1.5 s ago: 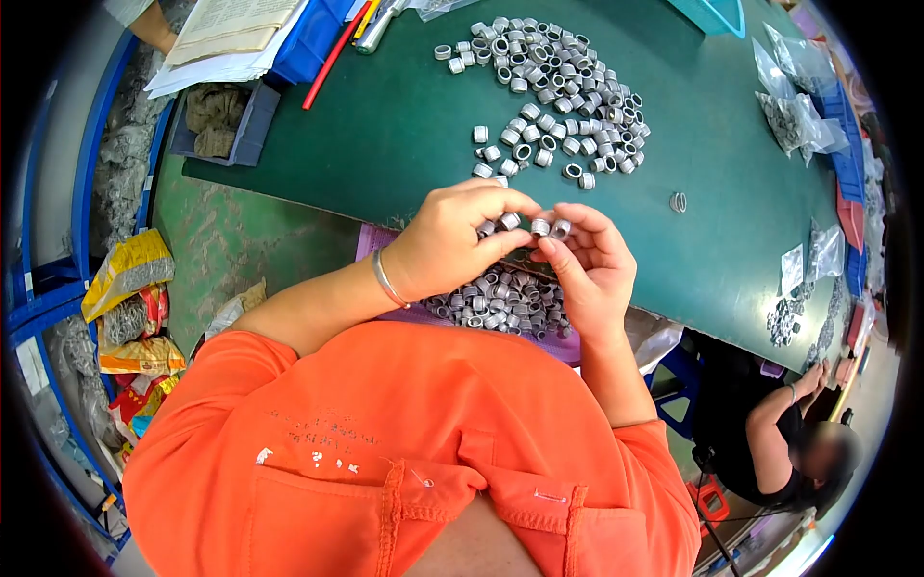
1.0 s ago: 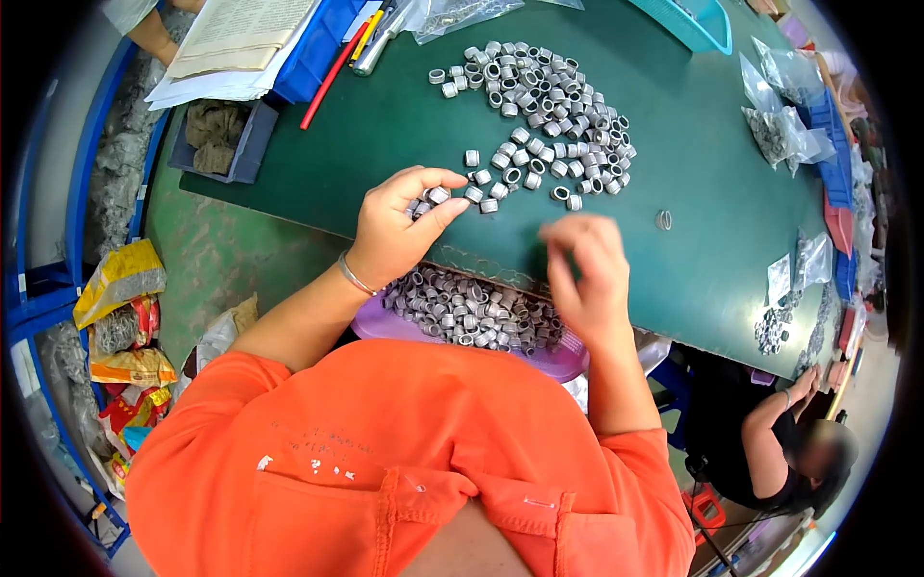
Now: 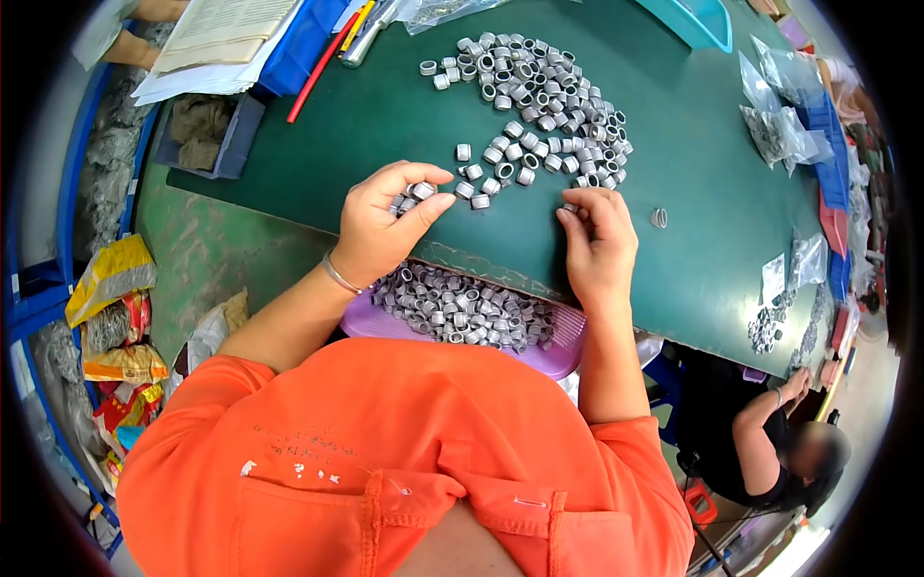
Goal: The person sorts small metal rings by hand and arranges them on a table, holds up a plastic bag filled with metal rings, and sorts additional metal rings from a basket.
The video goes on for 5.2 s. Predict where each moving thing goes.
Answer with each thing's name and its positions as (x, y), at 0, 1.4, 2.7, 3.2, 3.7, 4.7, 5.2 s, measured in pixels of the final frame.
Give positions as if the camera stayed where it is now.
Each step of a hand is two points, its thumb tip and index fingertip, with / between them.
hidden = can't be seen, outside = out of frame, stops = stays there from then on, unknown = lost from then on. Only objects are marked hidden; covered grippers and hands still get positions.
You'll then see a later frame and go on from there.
small silver metal ring: hidden hidden (565, 205) (562, 201) (585, 231) hidden hidden
left hand: (445, 199)/(444, 178) (443, 194)/(440, 178) (445, 195)/(441, 182) (446, 195)/(442, 181) (445, 195)/(440, 181) (526, 207)/(523, 191) (382, 176)/(380, 169)
right hand: (566, 211)/(570, 194) (594, 219)/(591, 205) (582, 243)/(586, 230) (570, 212)/(569, 200) (585, 230)/(579, 217) (507, 146)/(451, 140) outside

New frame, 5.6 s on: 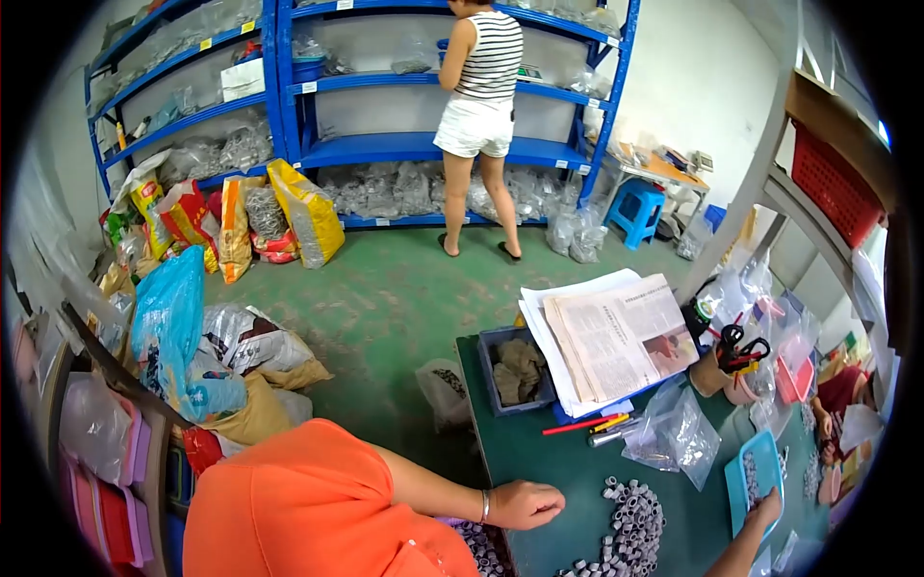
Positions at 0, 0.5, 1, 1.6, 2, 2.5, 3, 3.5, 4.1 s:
left hand: (556, 510)/(557, 507) (556, 512)/(558, 510) (555, 513)/(558, 511) (555, 510)/(556, 508) (556, 507)/(559, 506) (555, 506)/(558, 506) (551, 504)/(556, 504) (555, 507)/(560, 507) (583, 522)/(599, 509)
right hand: (776, 486)/(769, 488) (768, 493)/(764, 499) (773, 491)/(765, 498) (768, 523)/(771, 523) outside unknown

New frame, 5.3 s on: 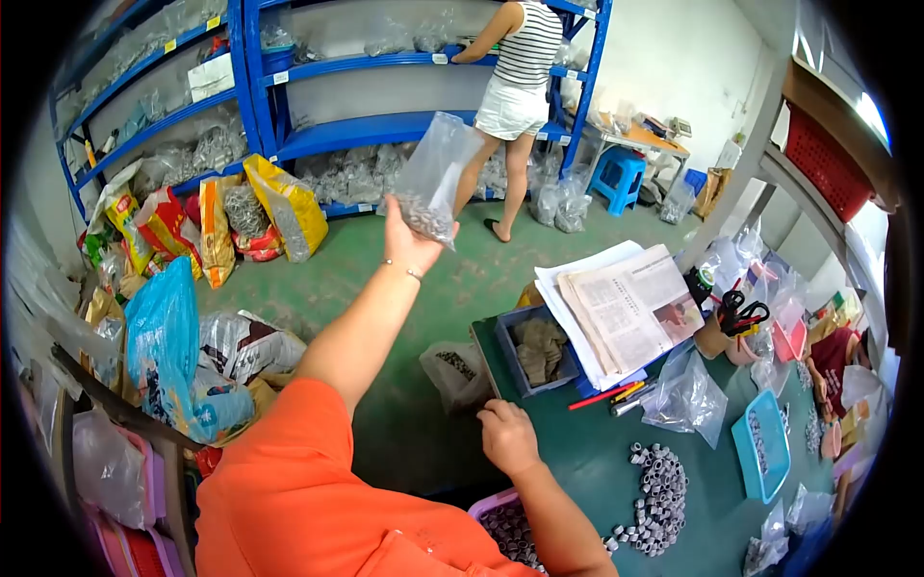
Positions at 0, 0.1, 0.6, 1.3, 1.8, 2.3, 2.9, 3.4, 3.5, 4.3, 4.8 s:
clear plastic bag of small metal parts with white label: (433, 180) (426, 173) (409, 159) (390, 159) (384, 163) (381, 171) (381, 165) (394, 163) (396, 162) (397, 152) (401, 153)
left hand: (385, 195)/(423, 189) (376, 187)/(415, 179) (368, 174)/(394, 168) (348, 184)/(375, 172) (345, 189)/(369, 180) (355, 196)/(373, 192) (364, 186)/(376, 173) (380, 206)/(383, 202) (379, 202)/(382, 198) stops

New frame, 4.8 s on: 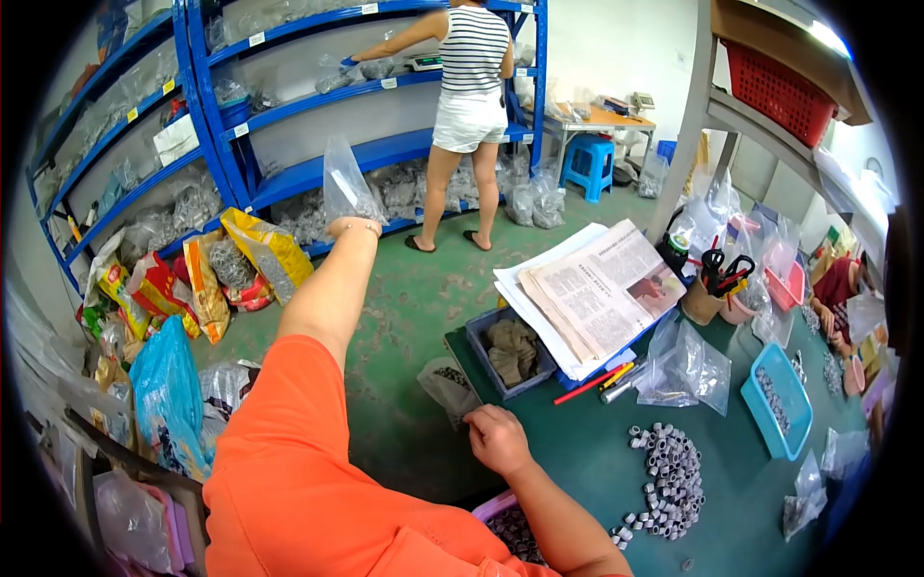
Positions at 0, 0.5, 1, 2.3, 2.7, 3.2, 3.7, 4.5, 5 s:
clear plastic bag of small metal parts with white label: (348, 185) (349, 180) (346, 176) (383, 263) (425, 311) (443, 320) (443, 325) (401, 303) (452, 351)
left hand: (332, 233)/(345, 229) (342, 221)/(351, 219) (338, 210)/(345, 199) (376, 258)/(394, 250) (401, 288)/(421, 289) (391, 290)/(429, 287) (387, 281)/(433, 285) (391, 294)/(419, 287) (413, 334)/(445, 327)
right hand: (475, 426)/(471, 422) (475, 426)/(471, 422) (475, 426)/(471, 422) (474, 424)/(468, 420) (473, 421)/(467, 418) (474, 422)/(468, 419) (475, 422)/(469, 418) (475, 424)/(470, 419) (426, 383)/(489, 319)

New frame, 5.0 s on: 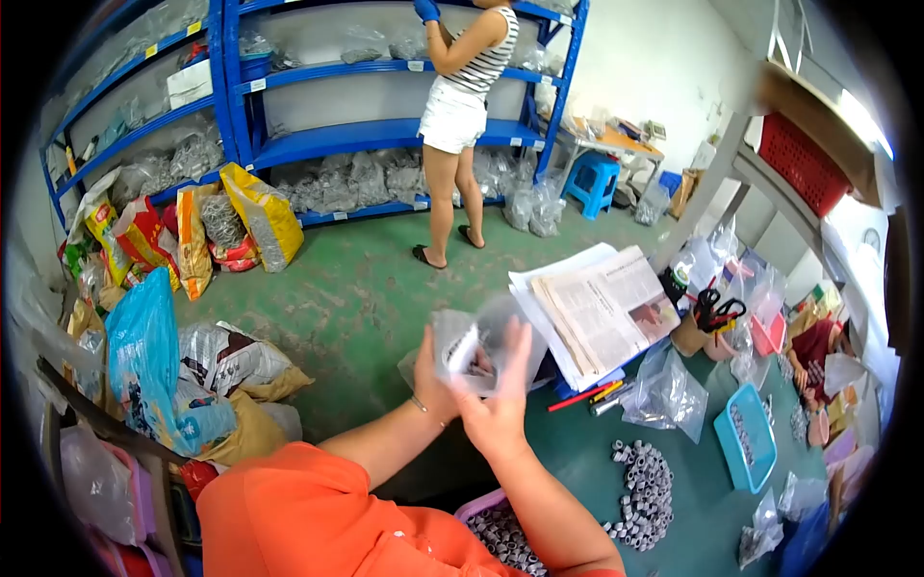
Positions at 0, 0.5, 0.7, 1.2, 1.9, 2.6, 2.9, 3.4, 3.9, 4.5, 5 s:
clear plastic bag of small metal parts with white label: (482, 351) (674, 492) (710, 545) (763, 555) (749, 575) stops
left hand: (434, 327)/(467, 324) (538, 446)/(549, 431) (555, 472)/(563, 466) (549, 468)/(555, 466) (547, 469)/(552, 466) (548, 470)/(556, 466) (597, 474)/(612, 462) (619, 476)/(634, 464) (589, 500)/(609, 489) (588, 504)/(605, 494) (585, 497)/(599, 491)
right hand: (450, 379)/(519, 324) (728, 482)/(693, 473) (759, 530)/(739, 527) (788, 557)/(783, 550) (773, 568)/(773, 567) (613, 546)/(625, 537) (648, 527)/(666, 515) (586, 539)/(595, 533) (625, 546)/(631, 543) (609, 543)/(616, 540) (648, 550)/(654, 544)

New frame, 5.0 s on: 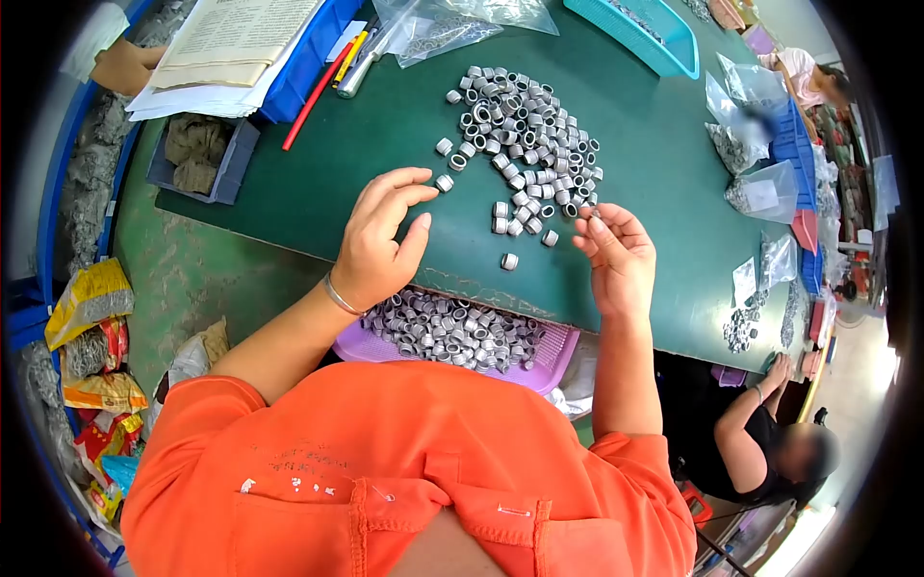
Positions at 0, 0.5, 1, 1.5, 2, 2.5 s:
small silver metal ring: (588, 213) (582, 161) hidden hidden hidden hidden
right hand: (597, 219)/(599, 204) (595, 143)/(590, 129) (669, 58)/(657, 49) (653, 56)/(649, 44) (509, 160)/(505, 118) (479, 124)/(482, 110)

